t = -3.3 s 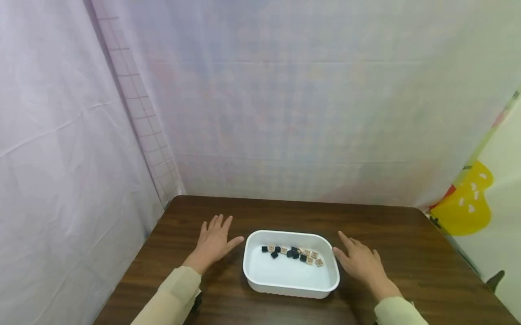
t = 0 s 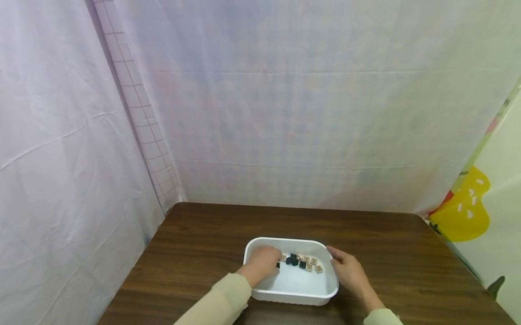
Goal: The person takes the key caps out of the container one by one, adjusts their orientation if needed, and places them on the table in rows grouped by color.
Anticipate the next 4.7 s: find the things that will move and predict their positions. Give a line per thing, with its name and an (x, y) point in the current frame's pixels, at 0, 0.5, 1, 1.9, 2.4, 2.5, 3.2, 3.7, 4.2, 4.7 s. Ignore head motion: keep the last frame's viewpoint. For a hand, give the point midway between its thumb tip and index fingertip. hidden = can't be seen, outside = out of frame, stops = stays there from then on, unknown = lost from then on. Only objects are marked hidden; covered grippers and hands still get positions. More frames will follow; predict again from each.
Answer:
black key cap: (278, 265) (279, 266) (280, 264) (266, 241) (239, 234) (234, 237) (226, 246) stops
left hand: (284, 264) (285, 267) (286, 266) (275, 242) (249, 233) (244, 235) (235, 245) (234, 245) (235, 236) (248, 231)

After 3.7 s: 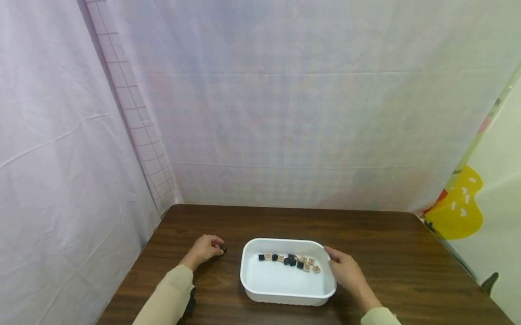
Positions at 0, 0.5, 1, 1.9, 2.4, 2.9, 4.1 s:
left hand: (232, 246) (233, 237) (245, 232) (273, 239) (282, 247) (284, 250) (279, 258)

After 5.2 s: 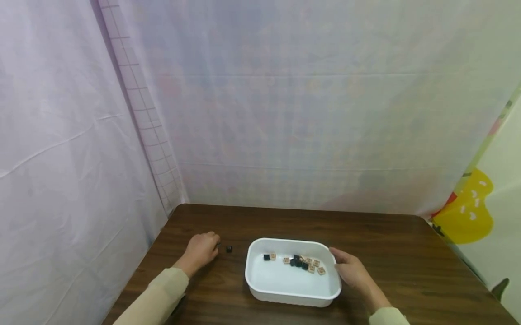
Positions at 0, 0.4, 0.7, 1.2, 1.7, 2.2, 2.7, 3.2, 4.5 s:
left hand: (225, 244) (230, 248) (231, 250) (234, 248) (239, 247) (238, 244) (243, 235) (274, 236) (300, 261)

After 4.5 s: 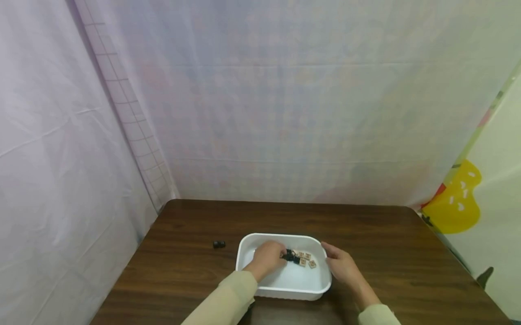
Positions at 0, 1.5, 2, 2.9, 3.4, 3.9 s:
black key cap: (284, 256) (215, 236) (211, 244) (212, 242) hidden hidden
left hand: (292, 256) (226, 236) (219, 243) (222, 240) (239, 231) (262, 233)

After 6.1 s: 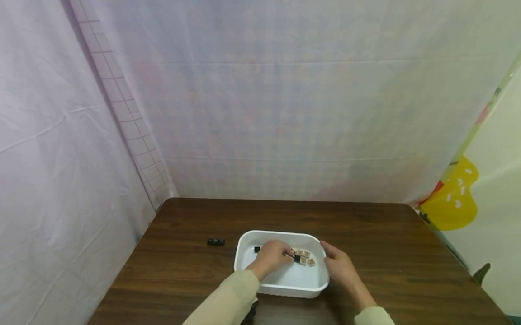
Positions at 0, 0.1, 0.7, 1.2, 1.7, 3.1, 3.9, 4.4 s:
black key cap: (290, 256) (288, 255) (277, 249) (259, 234) (235, 230) (203, 240) stops
left hand: (298, 255) (298, 254) (286, 248) (268, 234) (245, 229) (214, 239) (215, 236) (240, 227)

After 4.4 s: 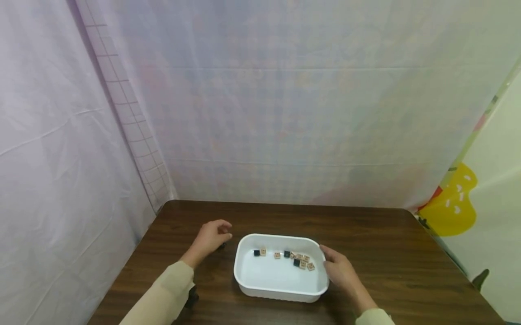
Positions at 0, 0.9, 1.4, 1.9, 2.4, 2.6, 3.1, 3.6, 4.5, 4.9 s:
black key cap: (296, 263) (296, 263) (296, 263) (295, 265) (295, 264) (292, 260) (284, 253) (275, 250) (229, 228) (201, 233)
left hand: (240, 229) (296, 256) (302, 262) (302, 262) (302, 262) (300, 259) (294, 255) (287, 251) (238, 227) (210, 232)

